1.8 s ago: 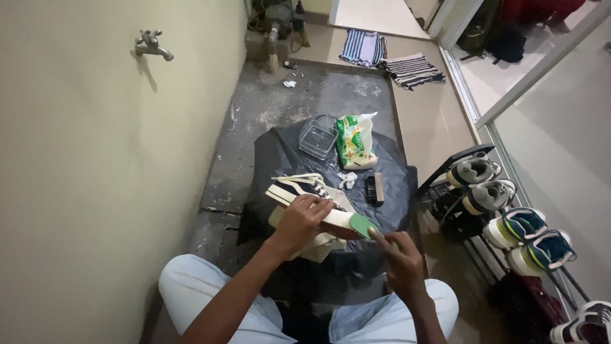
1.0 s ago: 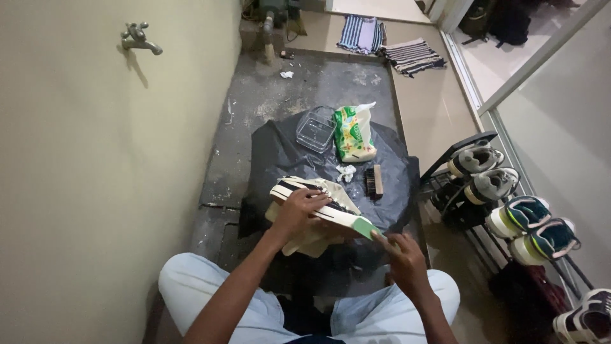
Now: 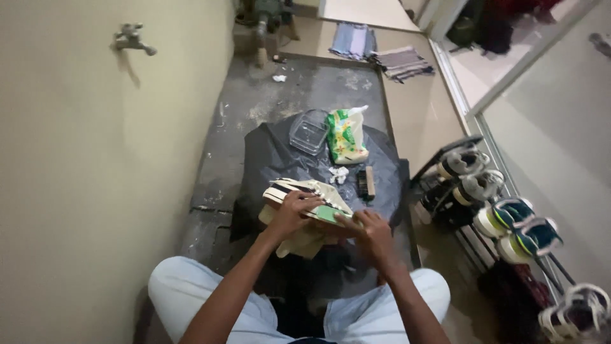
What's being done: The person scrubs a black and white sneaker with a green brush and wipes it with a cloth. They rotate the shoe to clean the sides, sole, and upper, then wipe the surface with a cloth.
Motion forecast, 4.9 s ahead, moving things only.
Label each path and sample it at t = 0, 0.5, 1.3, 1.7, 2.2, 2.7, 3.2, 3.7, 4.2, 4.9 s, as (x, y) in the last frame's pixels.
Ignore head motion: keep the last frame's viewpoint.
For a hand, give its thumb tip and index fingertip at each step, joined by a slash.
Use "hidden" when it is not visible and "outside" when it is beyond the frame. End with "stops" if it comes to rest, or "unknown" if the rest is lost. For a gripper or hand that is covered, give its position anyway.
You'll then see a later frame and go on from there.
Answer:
black and white sneaker: (307, 203) (309, 202) (312, 204) (305, 201) (314, 203) (319, 207) (300, 213) (244, 206) (260, 201) (278, 217)
green brush: (336, 219) (389, 221) (364, 211) (332, 175) (383, 235) (368, 240) (378, 242) (335, 292) stops
left hand: (313, 219)/(324, 201) (315, 222)/(325, 201) (315, 222)/(323, 199) (318, 216)/(321, 199) (319, 219)/(323, 200) (312, 192)/(295, 190) (286, 198)/(278, 196) (209, 204)/(204, 216) (228, 202)/(227, 214) (255, 216)/(247, 225)
right hand: (345, 237)/(336, 215) (357, 233)/(337, 218) (384, 246)/(366, 223) (339, 229)/(327, 206) (385, 272)/(394, 242) (373, 241)/(375, 230) (373, 232)/(373, 220) (337, 218)/(335, 201) (340, 209)/(337, 200) (332, 191)/(323, 189)

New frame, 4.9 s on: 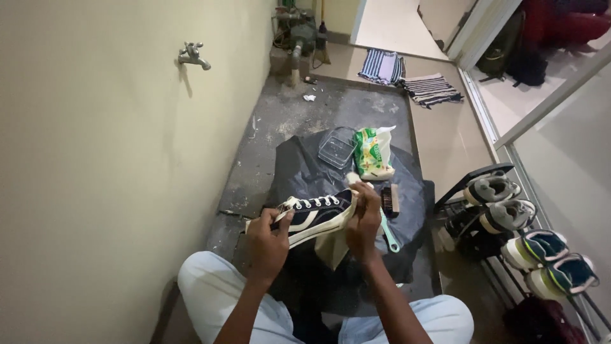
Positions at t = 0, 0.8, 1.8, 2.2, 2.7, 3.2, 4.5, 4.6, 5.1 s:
black and white sneaker: (310, 216) (317, 222) (328, 201) (331, 206) (328, 207) (317, 211) (303, 202) (304, 194) (309, 185)
beige cloth: (339, 234) (357, 238) (373, 227) (396, 217) (375, 215) (360, 197) (361, 198) (361, 188) (341, 222)
left hand: (290, 212)/(282, 220) (295, 220)/(283, 224) (293, 194)/(292, 208) (295, 197)/(289, 205) (295, 199)/(287, 202) (299, 202)/(290, 207) (288, 202)/(281, 214) (285, 199)/(280, 212) (292, 190)/(283, 200)
right hand: (361, 197)/(354, 194) (371, 193)/(371, 187) (386, 195)/(372, 183) (391, 171)/(392, 159) (396, 175)/(393, 170) (376, 191)/(366, 193) (398, 172)/(393, 169) (407, 151)/(403, 150) (351, 186)/(348, 174)

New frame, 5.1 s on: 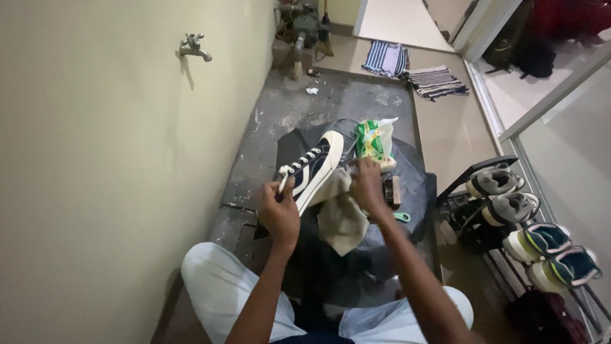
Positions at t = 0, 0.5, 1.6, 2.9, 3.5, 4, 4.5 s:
black and white sneaker: (308, 175) (337, 197) (339, 208) (338, 197) (338, 191) (334, 193) (328, 190)
green brush: (397, 217) (397, 217) (397, 217) (383, 209) (390, 207) (384, 151) (342, 128)
beige cloth: (341, 212) (351, 230) stops
left hand: (291, 180)/(283, 190) (338, 218)/(336, 212) (323, 219)/(325, 208) (328, 210)/(314, 188) (335, 212)/(326, 210) (338, 210)/(334, 207) (340, 203)/(339, 203)
right hand: (351, 177)/(348, 165) (348, 210)/(349, 203) (366, 222)/(369, 209) (393, 219)/(395, 206) (396, 229)/(398, 224) (391, 170)/(387, 167) (355, 151)/(351, 140)

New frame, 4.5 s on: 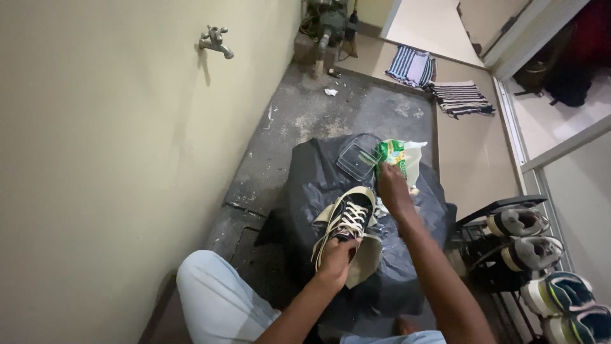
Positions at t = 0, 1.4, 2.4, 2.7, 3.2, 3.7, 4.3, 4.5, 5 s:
black and white sneaker: (347, 222) (346, 223) (345, 223) (348, 224) (365, 216) (364, 215) (356, 212) (360, 218) (368, 221)
green brush: (378, 162) (376, 167) (382, 167) (399, 192) (427, 235) (398, 237) (394, 240) (397, 229) (404, 224)
left hand: (360, 239)/(357, 237) (358, 239)/(350, 253) (359, 239)/(354, 251) (349, 230)/(350, 237) (341, 230)/(339, 227) (341, 234)/(333, 235) (336, 228)/(340, 216) (336, 223)/(341, 224) (345, 223)/(349, 223)
right hand: (381, 178)/(378, 165) (378, 181)/(385, 161) (393, 180)/(387, 170) (404, 208)/(403, 196) (429, 255)/(430, 239) (382, 249)/(381, 253) (404, 261)/(403, 243) (408, 240)/(405, 234) (414, 233)/(414, 238)

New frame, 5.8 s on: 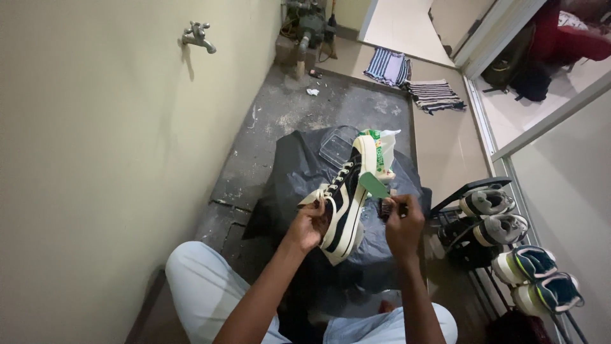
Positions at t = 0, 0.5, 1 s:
green brush: (379, 191) (361, 232) (366, 210)
left hand: (327, 195)/(324, 203) (317, 194)/(321, 195) (322, 185)/(329, 187)
right hand: (391, 197)/(392, 201) (370, 238)/(374, 241) (373, 222)/(375, 226)

